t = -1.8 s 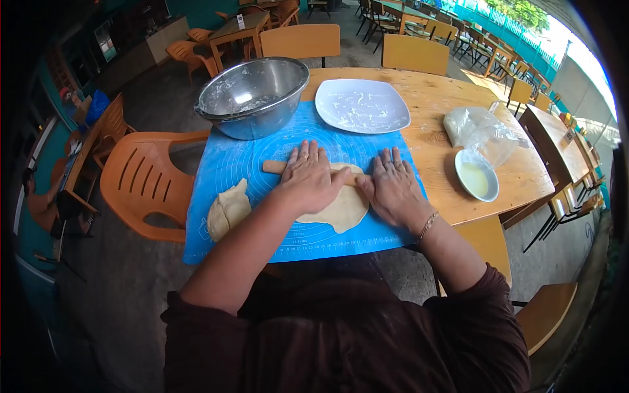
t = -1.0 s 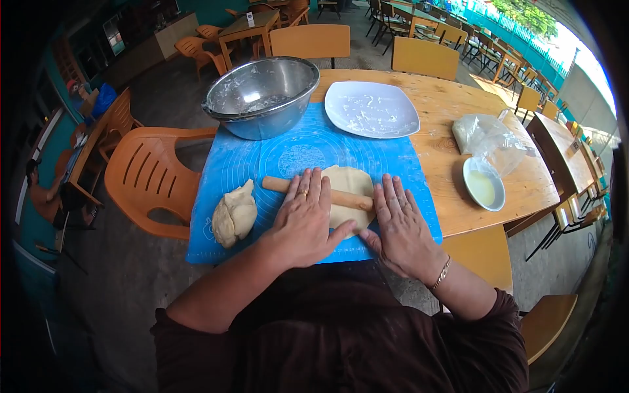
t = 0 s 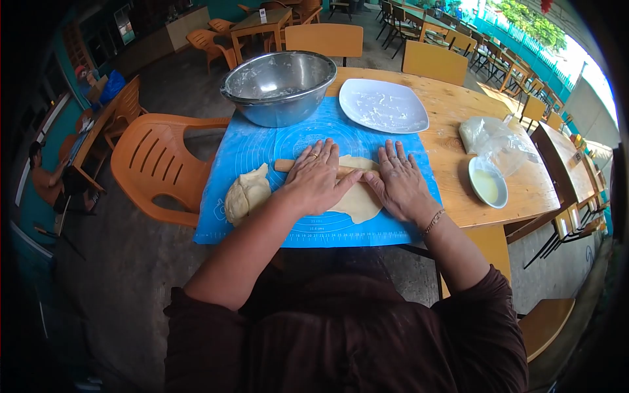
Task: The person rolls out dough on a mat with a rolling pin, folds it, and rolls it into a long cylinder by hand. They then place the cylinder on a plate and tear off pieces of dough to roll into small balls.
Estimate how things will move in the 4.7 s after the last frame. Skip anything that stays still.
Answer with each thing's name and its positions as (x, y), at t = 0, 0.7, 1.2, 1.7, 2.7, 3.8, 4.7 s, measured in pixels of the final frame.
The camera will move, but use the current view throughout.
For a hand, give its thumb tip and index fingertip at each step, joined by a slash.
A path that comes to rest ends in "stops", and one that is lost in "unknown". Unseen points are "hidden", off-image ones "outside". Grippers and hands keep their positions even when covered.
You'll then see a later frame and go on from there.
wooden rolling pin: (336, 172) (332, 179) (326, 192) (335, 194) (345, 198) (343, 175) (338, 212)
left hand: (357, 175)/(332, 143) (344, 185)/(324, 153) (325, 204)/(325, 178) (308, 206)/(318, 179) (341, 208)/(323, 173) (310, 176)/(317, 164) (338, 240)/(337, 201)
right hand: (366, 177)/(384, 149) (366, 179)/(379, 154) (371, 201)/(380, 169) (388, 203)/(388, 185) (380, 195)/(400, 167) (384, 170)/(379, 162) (390, 234)/(401, 197)

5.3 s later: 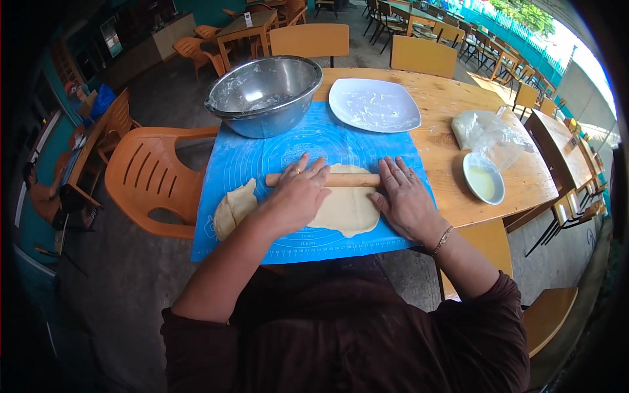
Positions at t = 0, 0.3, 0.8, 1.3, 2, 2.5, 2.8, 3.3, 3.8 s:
wooden rolling pin: (330, 180) (330, 169) (331, 184) (331, 168) (332, 158) (354, 171) (332, 192) (328, 182) (330, 168)
left hand: (325, 191)/(324, 165) (350, 166)/(313, 142) (351, 210)/(317, 167) (349, 160)/(311, 140) (345, 143)/(335, 138) (301, 203)/(296, 189) (329, 222)/(314, 192) (333, 198)/(309, 170) (321, 167)/(307, 151)
right hand: (381, 193)/(382, 170) (363, 164)/(385, 145) (369, 200)/(392, 164) (360, 167)/(389, 146) (372, 166)/(374, 159) (393, 174)/(400, 166) (375, 200)/(375, 185) (350, 180)/(346, 167) (349, 155)/(354, 151)

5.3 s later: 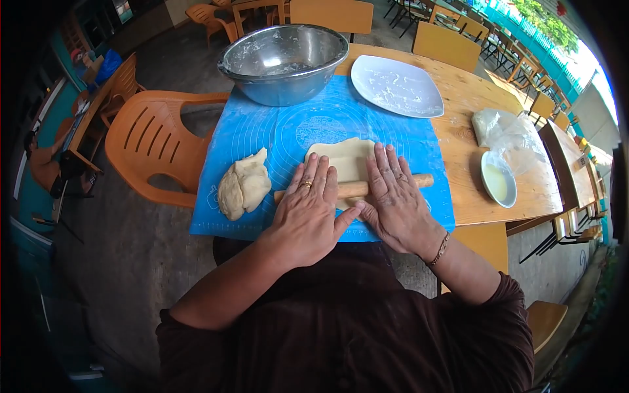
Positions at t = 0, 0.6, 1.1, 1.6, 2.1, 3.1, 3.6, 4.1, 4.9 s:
wooden rolling pin: (354, 189) (352, 195) (352, 193) (355, 184) (345, 219) (335, 153) (337, 166) (340, 183) (340, 177)
left hand: (356, 206)/(328, 166) (350, 216)/(327, 171) (349, 208)/(327, 166) (352, 174)/(326, 145) (321, 227)/(338, 207) (352, 135)/(314, 108) (377, 183)/(329, 129) (369, 214)/(340, 164) (384, 212)/(343, 151)
right hand: (359, 204)/(373, 156) (357, 210)/(369, 164) (353, 198)/(367, 154) (352, 174)/(366, 138) (403, 228)/(394, 203) (360, 138)/(382, 109) (368, 176)/(384, 137) (378, 218)/(395, 172) (381, 199)/(390, 160)

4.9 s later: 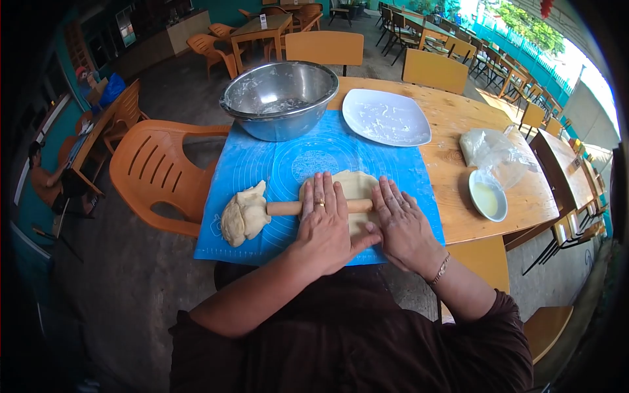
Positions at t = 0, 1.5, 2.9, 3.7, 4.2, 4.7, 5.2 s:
wooden rolling pin: (333, 206) (335, 194) (358, 190) (356, 196) (370, 186) (377, 181) (370, 199)
left hand: (375, 236)/(335, 182) (376, 205)/(342, 160) (396, 184)/(376, 160) (382, 199)/(362, 161) (402, 179)/(380, 160) (407, 166)/(397, 151) (389, 227)/(369, 171)
right hand: (371, 224)/(379, 187) (361, 196)/(371, 166) (383, 212)/(401, 184) (385, 232)/(378, 206) (392, 207)/(408, 191) (395, 205)/(404, 197) (391, 221)/(396, 193)

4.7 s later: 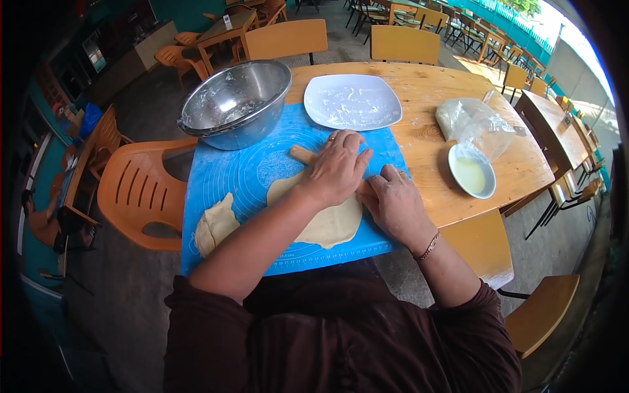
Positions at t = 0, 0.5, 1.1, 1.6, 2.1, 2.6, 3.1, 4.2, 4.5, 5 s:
wooden rolling pin: (343, 175) (336, 196) (359, 175) (350, 161) (327, 196) (346, 178) (361, 157) (303, 187) (305, 203) (314, 215)
left hand: (372, 154)/(361, 139) (361, 222)/(333, 165) (392, 162)/(370, 141) (323, 134)/(334, 119) (356, 211)/(332, 165) (383, 165)/(367, 150) (329, 105)/(355, 122) (307, 158)/(282, 146) (316, 200)/(297, 172) (329, 239)/(293, 181)
right hand: (365, 197)/(375, 187) (362, 215)/(364, 185) (378, 191)/(394, 165) (385, 196)/(385, 177) (354, 212)/(360, 186) (369, 183)/(380, 163) (381, 177)/(383, 171) (324, 155)/(327, 138) (328, 183)/(340, 170) (359, 220)/(360, 200)

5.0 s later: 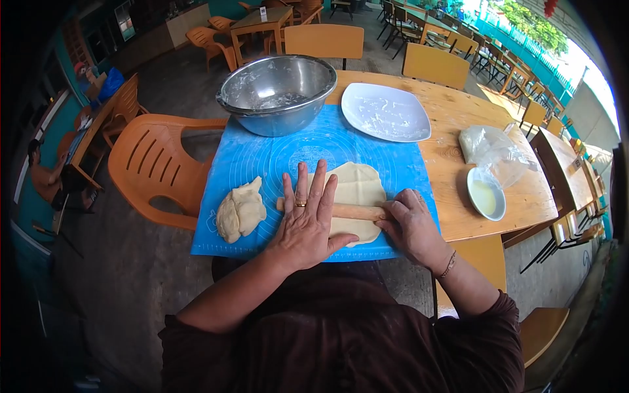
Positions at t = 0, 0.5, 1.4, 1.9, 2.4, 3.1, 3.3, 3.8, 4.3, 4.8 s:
wooden rolling pin: (343, 210) (325, 203) (354, 201) (361, 218) (362, 239) (351, 255) (348, 225) (344, 211) (336, 190) (328, 177)
left hand: (353, 235)/(331, 174) (315, 213)/(293, 183) (337, 220)/(321, 178) (334, 244)/(335, 208) (315, 247)/(327, 230) (312, 269)/(322, 257) (306, 242)/(316, 226) (339, 245)/(302, 196) (355, 205)/(321, 167) (342, 172)/(315, 148)
right hand: (383, 222)/(387, 204) (365, 202)/(357, 187) (350, 190)/(365, 187) (346, 218)/(358, 180) (356, 262)/(361, 218) (407, 255)/(397, 236) (394, 226)/(384, 209) (356, 200)/(369, 162) (346, 164)/(352, 130) (342, 152)/(349, 122)

